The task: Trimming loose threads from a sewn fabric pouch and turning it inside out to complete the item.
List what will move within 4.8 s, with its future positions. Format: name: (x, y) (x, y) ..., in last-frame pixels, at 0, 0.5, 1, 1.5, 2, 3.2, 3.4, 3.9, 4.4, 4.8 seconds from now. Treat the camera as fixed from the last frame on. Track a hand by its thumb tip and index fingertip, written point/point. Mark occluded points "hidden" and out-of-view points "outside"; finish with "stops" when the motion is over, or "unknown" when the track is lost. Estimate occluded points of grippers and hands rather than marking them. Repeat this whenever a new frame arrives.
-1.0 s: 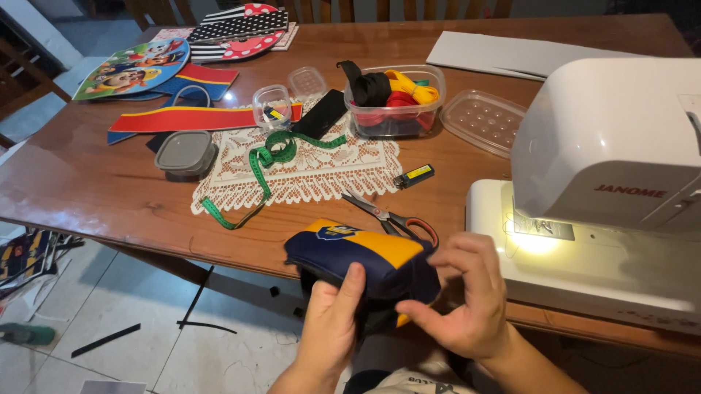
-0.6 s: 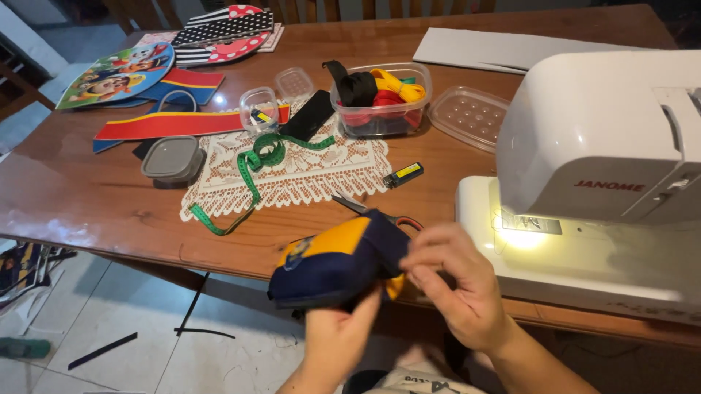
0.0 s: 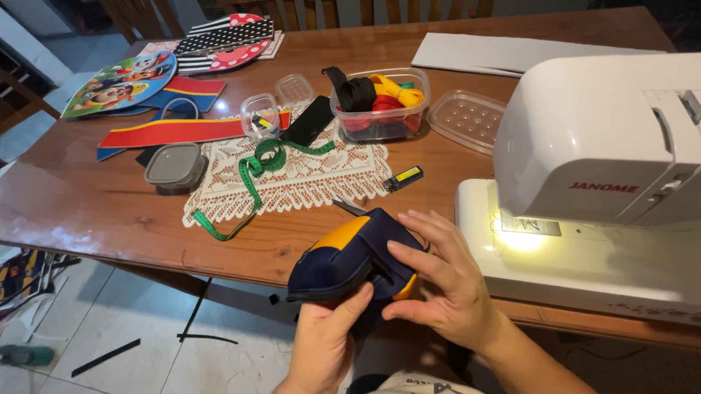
navy and yellow zippered pouch: (353, 260) (371, 260) (372, 256) (375, 249) (380, 244) (347, 250) (352, 256) (325, 245) (330, 242) (323, 264)
left hand: (371, 286)/(363, 249) (415, 324)/(413, 285) (418, 322)/(434, 307) (415, 315)/(414, 298) (381, 276)/(388, 262) (276, 305)/(269, 281) (280, 298)/(278, 291) (244, 268)/(246, 272) (288, 173)/(292, 177) (363, 180)/(362, 184)
right hand: (388, 315)/(393, 247) (399, 267)/(420, 252) (413, 242)/(422, 254) (423, 220)/(436, 243) (443, 235)/(441, 258) (400, 201)/(391, 204) (405, 199)/(397, 202) (397, 205)/(395, 228) (377, 310)/(378, 322) (416, 226)/(407, 217)

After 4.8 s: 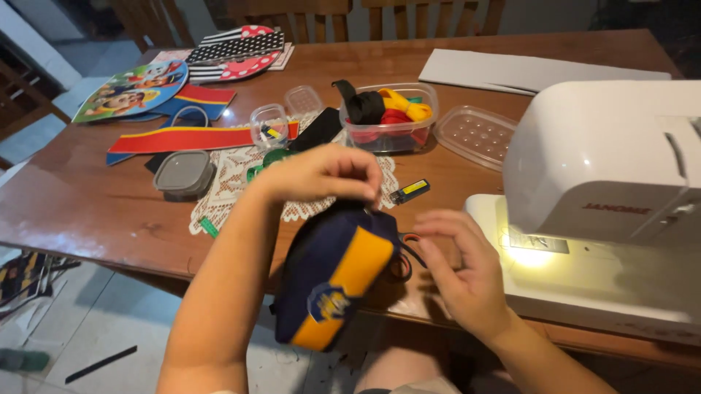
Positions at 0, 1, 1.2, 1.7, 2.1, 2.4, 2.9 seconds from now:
navy and yellow zippered pouch: (332, 276) (400, 311) (359, 305) (343, 337) (354, 262) (356, 260) (346, 263)
left hand: (373, 194)/(371, 197) (366, 279)/(369, 278) (336, 270)/(341, 267) (370, 283)/(373, 285) (258, 258)/(260, 257) (276, 269)/(282, 269) (291, 262)/(296, 253)
right hand: (425, 240)/(416, 231) (459, 267)/(454, 259) (440, 278)/(433, 264) (385, 286)/(386, 275) (411, 246)/(410, 239) (401, 236)/(395, 227) (368, 254)/(369, 246)

